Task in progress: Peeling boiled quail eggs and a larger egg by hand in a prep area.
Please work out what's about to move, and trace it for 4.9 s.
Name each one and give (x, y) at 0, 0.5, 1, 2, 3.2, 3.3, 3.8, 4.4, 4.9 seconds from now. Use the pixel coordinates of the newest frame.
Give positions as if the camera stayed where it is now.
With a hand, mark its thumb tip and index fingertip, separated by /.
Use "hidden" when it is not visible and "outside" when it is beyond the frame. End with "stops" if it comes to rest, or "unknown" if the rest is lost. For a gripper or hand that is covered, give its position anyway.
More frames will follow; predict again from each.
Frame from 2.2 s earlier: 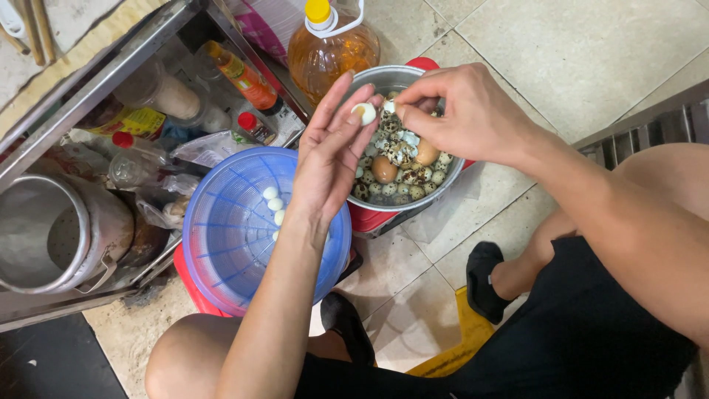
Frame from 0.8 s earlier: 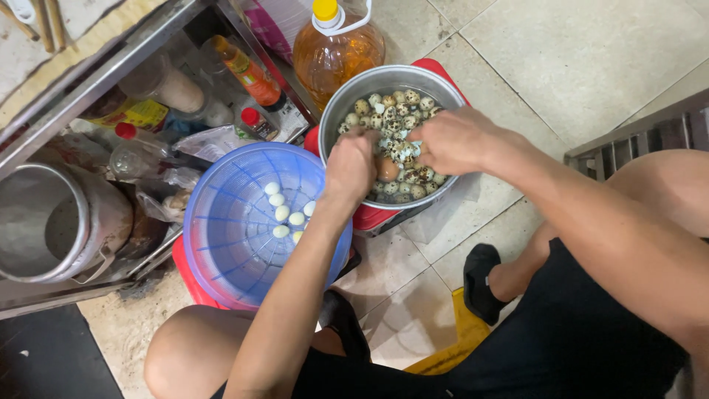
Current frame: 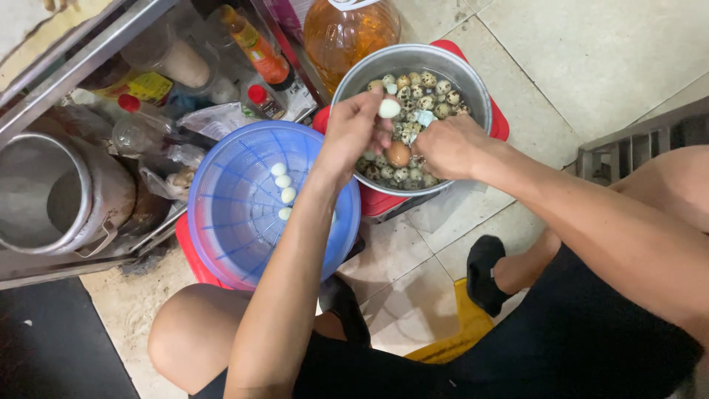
small quail egg: (389, 109) (341, 141) (300, 168) stops
small quail egg: hidden hidden (394, 123) (372, 100) (394, 91) (394, 92) (401, 92) (396, 90) (396, 97)
left hand: (380, 90)/(387, 115) (320, 181)/(309, 164) (382, 112)/(399, 120) (361, 83)/(375, 82) (376, 91)/(387, 78) (377, 92)/(387, 78) (382, 99)/(390, 83) (375, 92)/(383, 79) (382, 97)/(396, 79)
right hand: (429, 166)/(429, 159) (415, 158)/(410, 144) (401, 136)/(400, 114) (394, 94)/(385, 83) (412, 92)/(407, 81) (414, 90)/(410, 81) (427, 81)/(426, 75) (419, 89)/(411, 79) (427, 89)/(426, 83)

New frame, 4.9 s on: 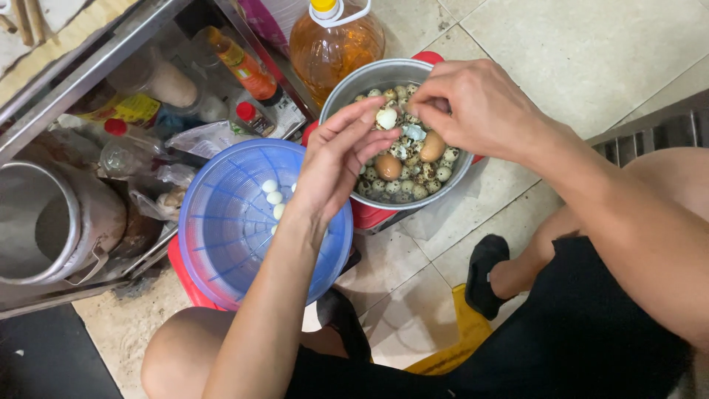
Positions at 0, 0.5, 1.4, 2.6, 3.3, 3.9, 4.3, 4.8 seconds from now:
small quail egg: (385, 117) (395, 154) (368, 124) (373, 127) (377, 118) (367, 113) stops
left hand: (370, 119)/(384, 100) (407, 160)/(394, 144) (383, 132)/(376, 110) (386, 134)/(376, 112) (386, 132)/(380, 104) (376, 130)/(372, 97) (376, 129)/(362, 93) (371, 127)/(364, 94)
right hand: (416, 108)/(415, 102) (437, 97)/(434, 74) (402, 114)/(400, 95) (397, 128)/(392, 116) (400, 119)/(395, 109) (410, 110)/(405, 99) (414, 107)/(411, 95) (424, 103)/(422, 95)

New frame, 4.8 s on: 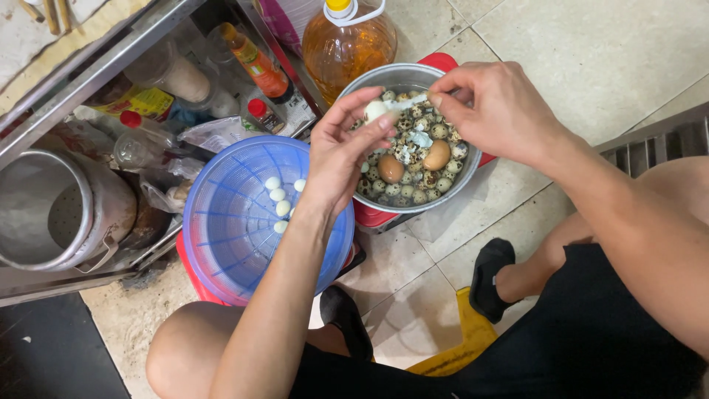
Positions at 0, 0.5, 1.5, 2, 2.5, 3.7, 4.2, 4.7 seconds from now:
small quail egg: (376, 111) (377, 108) (384, 125) (386, 122) (385, 117) (374, 113) (368, 109) (382, 123)
left hand: (384, 123)/(377, 91) (386, 123)/(381, 86) (400, 128)/(392, 112) (404, 131)/(398, 109) (400, 128)/(393, 100) (389, 127)/(384, 91) (381, 121)/(376, 85) (400, 129)/(392, 107)
right hand: (437, 101)/(436, 93) (426, 124)/(428, 113) (410, 127)/(404, 114) (415, 122)/(414, 115) (411, 121)/(409, 110) (424, 113)/(426, 106) (424, 125)/(428, 117) (408, 127)/(403, 114)

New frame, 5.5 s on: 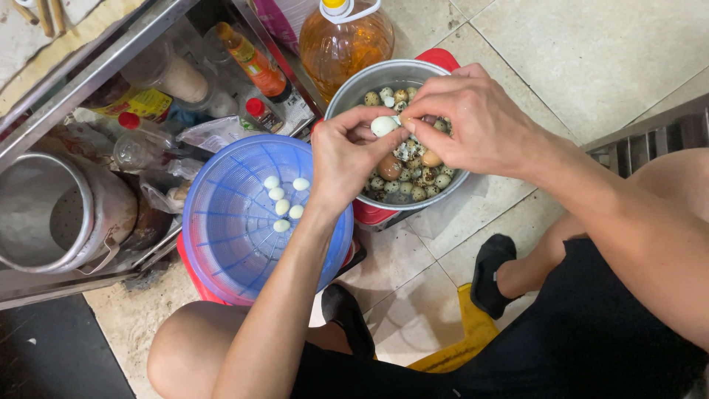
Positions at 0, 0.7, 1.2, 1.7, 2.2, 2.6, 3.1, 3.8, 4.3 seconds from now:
small quail egg: (384, 126) (370, 111) (382, 121) (385, 125) (355, 110) (377, 122) (410, 173) (323, 149) (315, 166)
large brown chicken egg: (433, 156) (433, 156) (433, 156) (433, 156) (433, 156) (433, 156) (430, 154) (427, 151) (424, 138)
left hand: (402, 134)/(394, 118) (381, 126)/(375, 92) (397, 129)/(391, 97) (399, 134)/(393, 113) (370, 116)/(365, 88) (361, 105)/(379, 103) (393, 169)/(387, 171) (343, 142)/(327, 132) (307, 180)/(296, 170)
right hand: (412, 129)/(411, 123) (433, 104)/(432, 97) (411, 124)/(410, 110) (412, 129)/(409, 120) (425, 111)/(424, 103) (399, 135)/(396, 109) (416, 184)/(426, 171) (430, 156)/(416, 145) (431, 155)/(420, 121)

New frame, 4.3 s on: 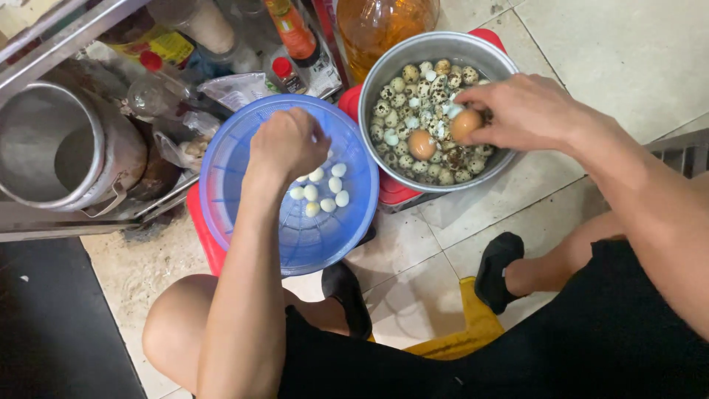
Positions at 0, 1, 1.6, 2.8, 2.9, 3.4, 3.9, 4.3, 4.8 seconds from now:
small quail egg: (349, 141) (328, 173) stops
large brown chicken egg: (466, 125) (437, 91) (435, 94) (438, 103) (436, 105) (443, 102) stops
left hand: (334, 154)/(323, 142) (408, 70)/(437, 83) (410, 71)/(441, 83) (418, 76)/(438, 86) (418, 77)/(440, 86) (422, 86)/(435, 72) (426, 91)/(440, 76) (421, 90)/(432, 72) (424, 100)/(434, 77)
right hand: (469, 145)/(461, 107) (451, 97)/(451, 67) (468, 73)/(462, 71) (471, 99)/(465, 88) (477, 92)/(471, 83) (473, 102)/(468, 88) (489, 86)/(484, 77) (475, 101)/(464, 85) (488, 82)/(479, 76)

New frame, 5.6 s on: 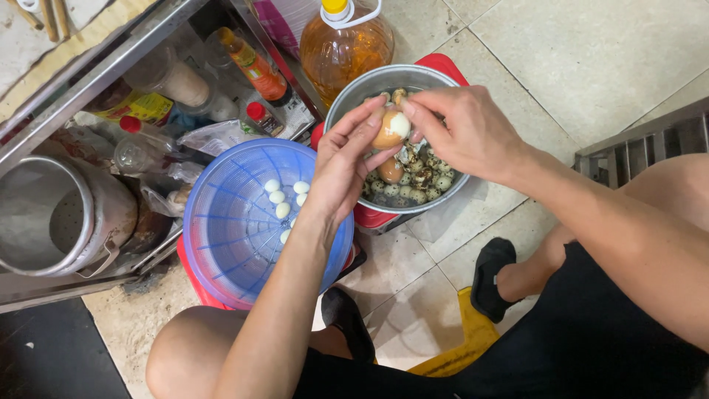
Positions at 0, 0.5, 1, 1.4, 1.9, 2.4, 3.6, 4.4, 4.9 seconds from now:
large brown chicken egg: (390, 129) (375, 119) (386, 114) (388, 121) (387, 121) (364, 121) (375, 122) (381, 120) (382, 119)
left hand: (372, 120)/(381, 98) (360, 112)/(374, 94) (397, 129)/(382, 93) (409, 137)/(382, 99) (394, 141)/(383, 99) (388, 137)/(365, 92) (389, 134)/(379, 100) (399, 137)/(380, 98) (399, 138)/(376, 102)
right hand: (405, 110)/(404, 105) (406, 109)/(399, 96) (407, 101)/(400, 89) (399, 106)/(400, 101) (413, 93)/(413, 95) (414, 109)/(410, 99) (420, 86)/(411, 67) (397, 124)/(387, 100) (397, 113)/(392, 96)

